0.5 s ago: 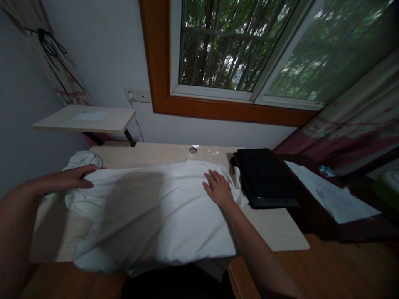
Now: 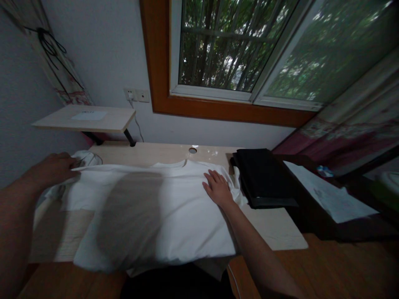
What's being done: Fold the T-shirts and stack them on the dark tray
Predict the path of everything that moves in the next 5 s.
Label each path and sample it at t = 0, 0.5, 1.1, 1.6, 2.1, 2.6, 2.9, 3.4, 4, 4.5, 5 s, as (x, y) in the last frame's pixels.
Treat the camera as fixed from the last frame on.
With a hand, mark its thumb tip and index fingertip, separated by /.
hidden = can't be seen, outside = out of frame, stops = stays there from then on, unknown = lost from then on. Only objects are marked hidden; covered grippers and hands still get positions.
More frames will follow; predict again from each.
white T-shirt: (159, 214) (159, 214) (165, 214) (166, 210) (163, 209) (159, 209) (159, 210) (165, 211) (165, 208) (168, 205) (169, 202)
left hand: (83, 170)/(74, 167) (114, 166)/(116, 165) (153, 170)/(153, 169) (151, 166)/(150, 158) (143, 165)/(143, 156) (131, 167)/(131, 157) (130, 166)/(131, 158) (141, 170)/(140, 163) (145, 163)/(143, 155) (149, 157)/(148, 150) (151, 155)/(149, 148)
right hand: (205, 183)/(205, 175) (202, 175)/(203, 172) (193, 172)/(192, 167) (187, 168)/(187, 161) (212, 166)/(210, 163) (217, 171)/(221, 168) (207, 175)/(208, 167) (218, 178)/(218, 170) (189, 165)/(191, 158) (191, 160)/(194, 153) (194, 157)/(197, 150)

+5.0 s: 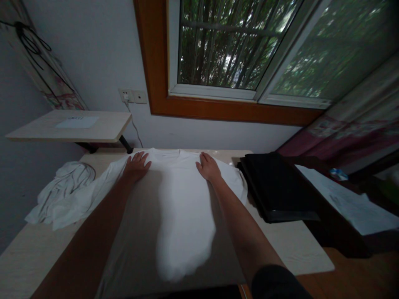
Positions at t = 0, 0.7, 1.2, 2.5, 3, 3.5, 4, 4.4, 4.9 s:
white T-shirt: (172, 216) (173, 216) (174, 211) (171, 207) (173, 195) (175, 187) (175, 185) (174, 185) (174, 188)
left hand: (150, 162)/(148, 154) (144, 170)/(143, 163) (148, 164)/(144, 157) (127, 199)/(127, 188) (134, 185)/(133, 174) (139, 173)/(138, 164) (139, 171)/(142, 164) (128, 185)/(132, 175) (126, 200)/(130, 190)
right hand: (198, 163)/(200, 155) (210, 167)/(210, 161) (210, 163)/(211, 157) (216, 195)/(214, 185) (215, 183)/(215, 174) (213, 172)/(214, 164) (214, 170)/(214, 163) (220, 174)/(219, 166) (227, 189)/(224, 182)

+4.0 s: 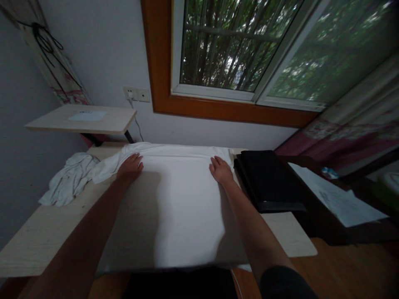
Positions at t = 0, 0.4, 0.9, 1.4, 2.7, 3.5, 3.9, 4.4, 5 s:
left hand: (142, 164)/(144, 157) (131, 176)/(135, 168) (129, 189)/(133, 180) (133, 180)/(134, 171) (133, 171)/(137, 164) (172, 183)/(174, 171) (151, 183)/(153, 174) (130, 187)/(135, 178) (130, 195)/(134, 185)
right hand: (212, 165)/(212, 158) (217, 169)/(216, 161) (223, 182)/(221, 176) (223, 179)/(222, 171) (222, 168)/(220, 163) (185, 177)/(186, 167) (212, 179)/(213, 171) (222, 182)/(220, 175) (225, 191)/(223, 183)

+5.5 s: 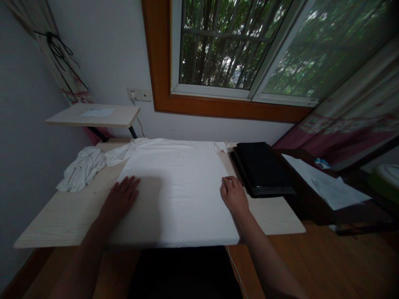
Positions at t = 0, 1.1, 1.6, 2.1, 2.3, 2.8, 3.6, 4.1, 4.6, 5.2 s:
white T-shirt: (175, 164) (175, 165) (173, 169) (174, 170) (173, 171) (173, 176) (169, 186) (170, 193) stops
left hand: (135, 194)/(139, 181) (119, 188)/(114, 191) (115, 196)/(109, 199) (122, 177)/(118, 183) (120, 181)/(116, 186) (112, 197)/(108, 201) (112, 191)/(108, 195) (121, 185)/(118, 188) (149, 167)/(148, 160) (140, 169)/(139, 161)
right hand: (224, 185)/(223, 178) (230, 182)/(230, 178) (233, 189)/(231, 182) (227, 175)/(227, 170) (228, 180)/(226, 175) (233, 195)/(229, 187) (227, 185)/(225, 183) (224, 181)/(223, 180) (197, 168)/(197, 161) (224, 163)/(221, 158)

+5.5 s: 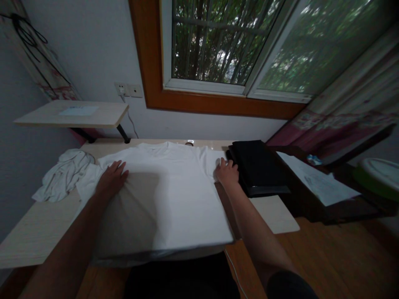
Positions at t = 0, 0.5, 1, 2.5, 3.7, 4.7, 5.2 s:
left hand: (127, 172)/(127, 163) (126, 173)/(126, 165) (156, 182)/(161, 177) (163, 176)/(161, 170) (164, 176)/(160, 166) (164, 175)/(166, 169) (173, 181)/(176, 172)
right hand: (220, 167)/(223, 159) (225, 166)/(227, 159) (204, 171)/(195, 167) (209, 186)/(201, 179) (188, 147)/(183, 145) (182, 161)/(184, 154) (185, 166)/(183, 158)

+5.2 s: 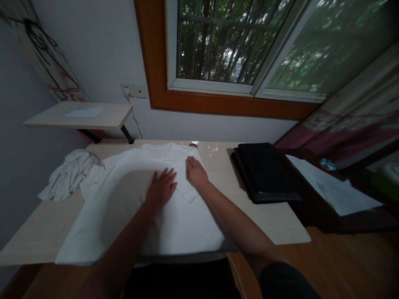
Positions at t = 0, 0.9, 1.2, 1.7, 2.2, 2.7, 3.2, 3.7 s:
white T-shirt: (157, 199) (159, 200) (168, 202) (174, 202) stops
left hand: (175, 184)/(179, 174) (135, 188)/(137, 177) (147, 191)/(149, 179) (161, 174)/(161, 165) (155, 159)/(154, 151) (152, 158)/(152, 150) stops
right hand: (188, 168)/(187, 159) (209, 179)/(211, 174) (222, 181)/(224, 176) (224, 180)/(221, 172) (196, 167)/(198, 159) (194, 159)/(195, 152) (192, 154)/(196, 147) (197, 154)/(200, 147)

